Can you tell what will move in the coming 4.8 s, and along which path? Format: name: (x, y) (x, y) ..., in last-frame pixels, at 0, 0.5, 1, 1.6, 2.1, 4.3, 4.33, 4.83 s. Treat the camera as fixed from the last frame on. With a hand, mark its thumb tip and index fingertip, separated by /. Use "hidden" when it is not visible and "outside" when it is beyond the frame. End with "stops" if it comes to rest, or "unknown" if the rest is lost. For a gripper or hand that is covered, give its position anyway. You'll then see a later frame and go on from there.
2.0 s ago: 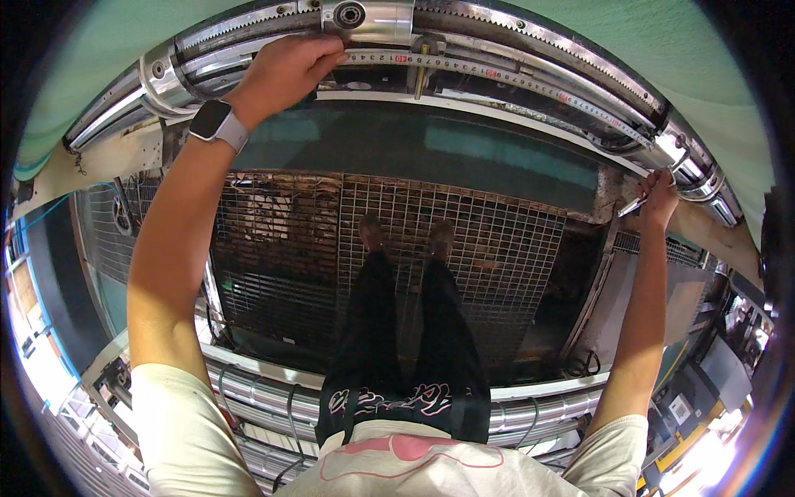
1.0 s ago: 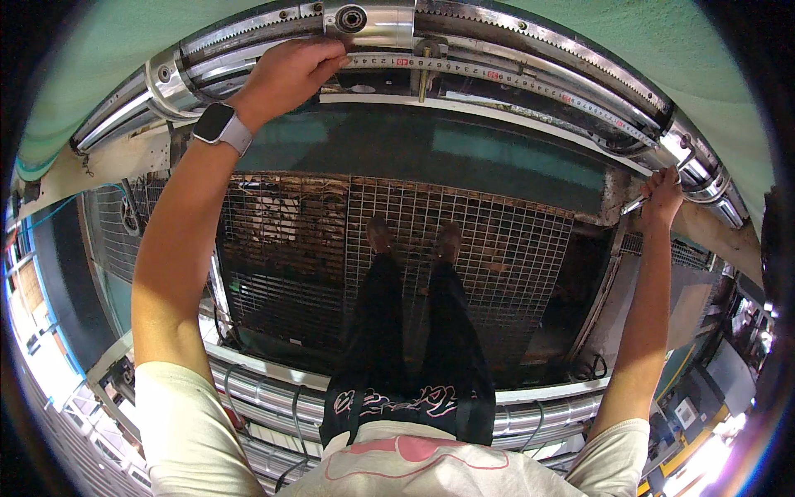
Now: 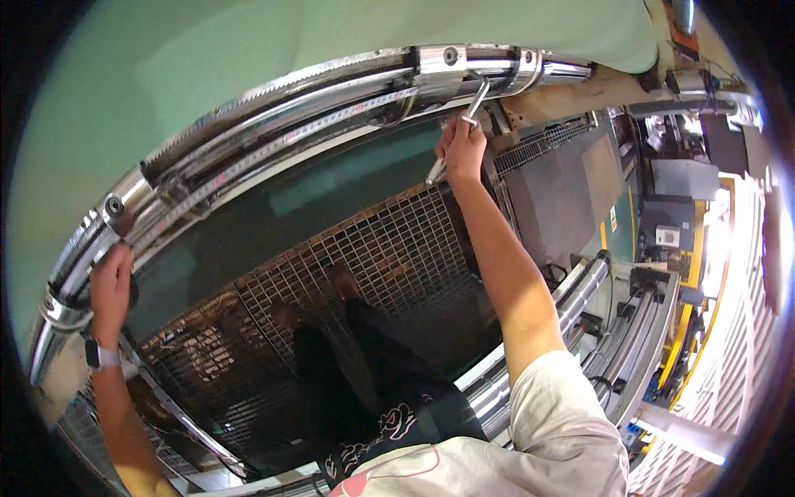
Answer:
tape measure: (255, 155) (372, 171) (464, 130) (484, 145) (445, 180) (471, 93) (468, 94) (457, 90)
large silver hex key: (460, 128) (517, 137) (516, 87) (521, 91) (520, 87) (489, 234) (489, 234) (508, 177)
small silver hex key: (470, 121) (523, 132) hidden hidden hidden (493, 256) (493, 256) hidden
left hand: (127, 255)/(124, 254) (214, 257)/(208, 259) (344, 171)/(339, 173) (362, 180)/(358, 181) (290, 221)/(285, 221) (401, 116)/(387, 120) (396, 117)/(382, 122) (374, 112)/(363, 112)
right hand: (463, 112)/(455, 127) (521, 126)/(512, 133) (519, 84)/(516, 87) (524, 88)/(520, 93) (521, 87)/(519, 93) (483, 235)/(485, 236) (482, 234)/(485, 235) (505, 174)/(503, 180)

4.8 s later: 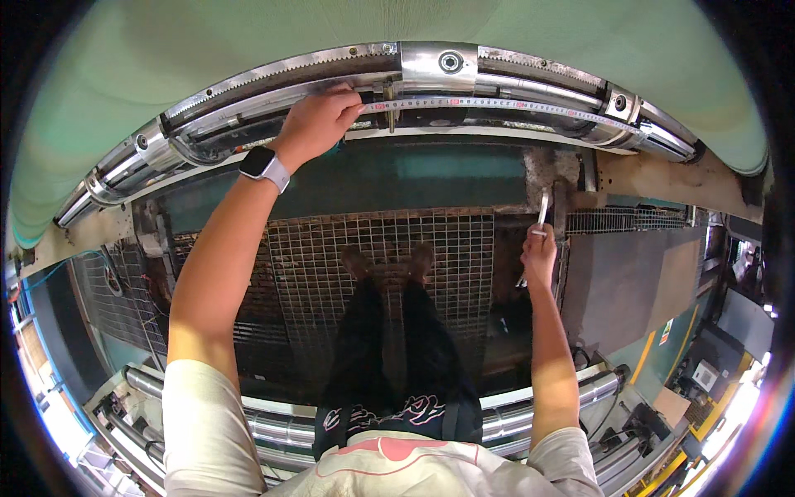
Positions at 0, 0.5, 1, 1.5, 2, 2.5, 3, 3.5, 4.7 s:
tape measure: (478, 103) (466, 99) (479, 100) (470, 101) (462, 99) (450, 96) stops
large silver hex key: (538, 232) (593, 186) (641, 134) (637, 119) (608, 149) (595, 148) stops
small silver hex key: hidden hidden hidden hidden (601, 182) (592, 177) (591, 174) stops
left hand: (360, 108)/(353, 107) (355, 108)/(344, 106) (340, 106)/(327, 110) (341, 108)/(329, 108) (346, 108)/(335, 109) (351, 104)/(337, 107) stops
right hand: (535, 228)/(531, 233) (593, 197)/(588, 191) (641, 150)/(640, 140) (645, 140)/(641, 128) (610, 141)/(603, 144) (611, 131)/(600, 138) (612, 127)/(600, 132) stops

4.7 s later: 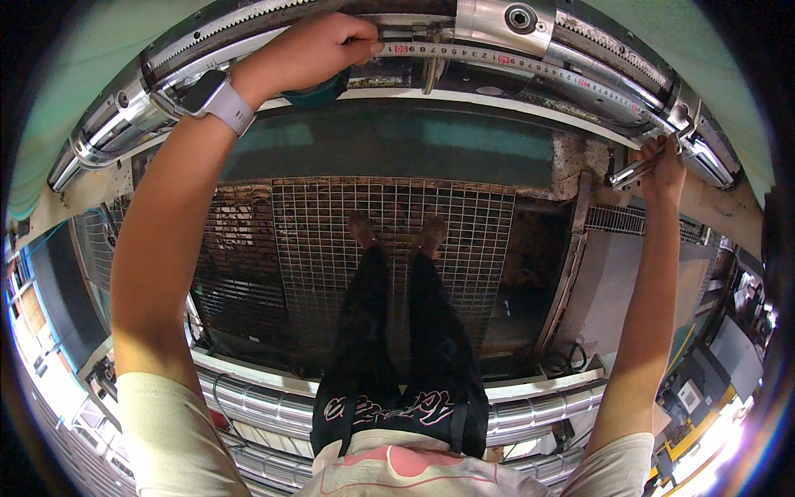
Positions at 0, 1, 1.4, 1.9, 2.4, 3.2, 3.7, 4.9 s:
tape measure: (503, 60) (500, 57) (511, 65) (497, 175) hidden hidden hidden hidden
large silver hex key: (650, 159) (645, 168) (585, 199) (421, 104) hidden hidden (329, 64) (329, 64)
small silver hex key: (636, 175) hidden hidden hidden hidden (509, 169) (489, 172) hidden
left hand: (377, 49)/(354, 55) (375, 50)/(355, 53) (377, 56)/(359, 56) (410, 137)/(402, 118) (398, 104)/(395, 90) (399, 79)/(393, 63) (401, 80)/(390, 65) (377, 69)/(371, 61)
right hand: (670, 134)/(657, 137) (673, 146)/(662, 147) (580, 190)/(576, 187) (438, 119)/(439, 112) (360, 56)/(357, 49) (504, 169)/(507, 167) (488, 177)/(490, 177) (580, 296)/(580, 295)

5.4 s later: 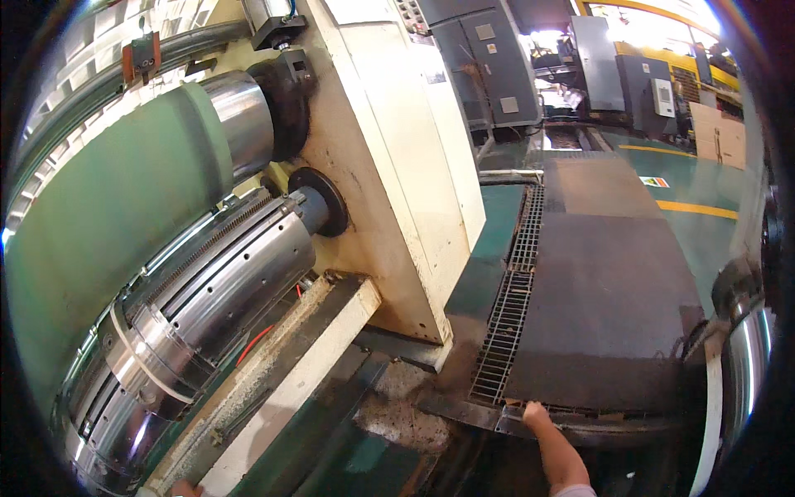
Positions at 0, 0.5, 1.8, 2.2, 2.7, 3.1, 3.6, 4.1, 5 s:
small silver hex key: (513, 417) (516, 420) hidden hidden hidden (186, 402) (189, 408) (192, 414) (182, 419)
left hand: (208, 486)/(200, 493) (237, 438)/(224, 456) (242, 448)/(232, 446) (205, 493)/(196, 488) (201, 495)/(191, 493) stops
right hand: (523, 417)/(529, 410) (522, 419)/(534, 411) (255, 427)/(266, 437) (179, 397)/(195, 403) (180, 394)/(196, 400) (182, 390)/(181, 399) (195, 376)/(205, 400) (195, 416)/(190, 406) (203, 435)/(193, 423)

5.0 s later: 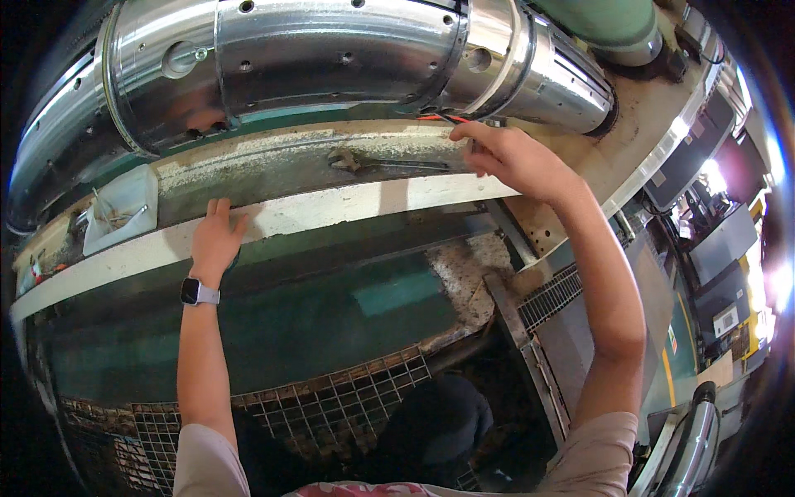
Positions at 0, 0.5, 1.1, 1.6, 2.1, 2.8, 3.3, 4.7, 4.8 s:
small silver hex key: (447, 118) hidden hidden hidden hidden (437, 134) (454, 129) (433, 128) (429, 126)
left hand: (243, 218)/(227, 208) (242, 218)/(226, 207) (263, 222)/(253, 210) (263, 224)/(262, 214) (255, 225)/(256, 212) (229, 229)/(219, 212) (229, 228)/(220, 210) (242, 223)/(227, 215) (241, 222)/(225, 217)
right hand: (469, 158)/(458, 134) (456, 138)/(465, 120) (516, 123)/(507, 117) (504, 139)/(508, 138) (506, 146)/(507, 136) (441, 159)/(447, 164) (464, 149)/(467, 148) (425, 142)/(412, 151) (416, 139)/(400, 145)

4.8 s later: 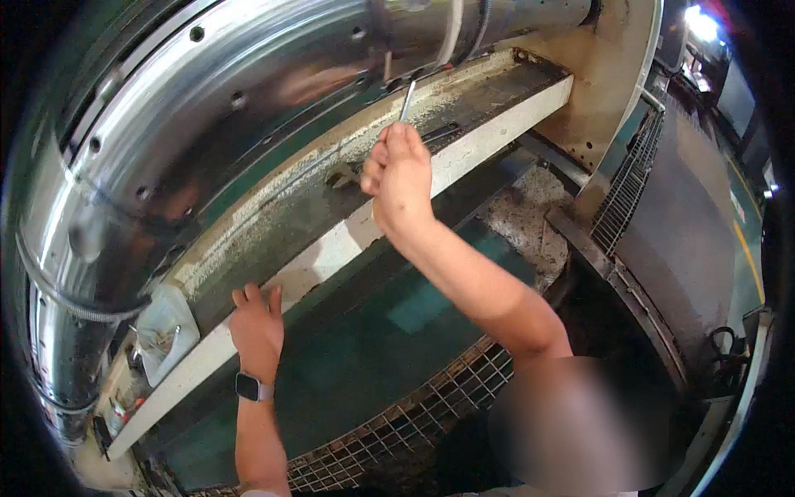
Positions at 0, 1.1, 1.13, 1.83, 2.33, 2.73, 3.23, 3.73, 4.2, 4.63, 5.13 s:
small silver hex key: (407, 102) (426, 97) (424, 96) (431, 97) (435, 95) (437, 92) (458, 88) (465, 88) (434, 100) (438, 91) (432, 91)
left hand: (273, 295)/(255, 297) outside/(437, 479) outside outside unknown
right hand: (400, 124)/(386, 141) (441, 102)/(450, 128) (435, 107)/(443, 135) (444, 102)/(452, 135) (445, 99)/(456, 132) (447, 103)/(459, 132) (462, 95)/(466, 125) (470, 97)/(471, 128) (444, 114)/(445, 146) (452, 103)/(462, 121) (449, 97)/(466, 108)

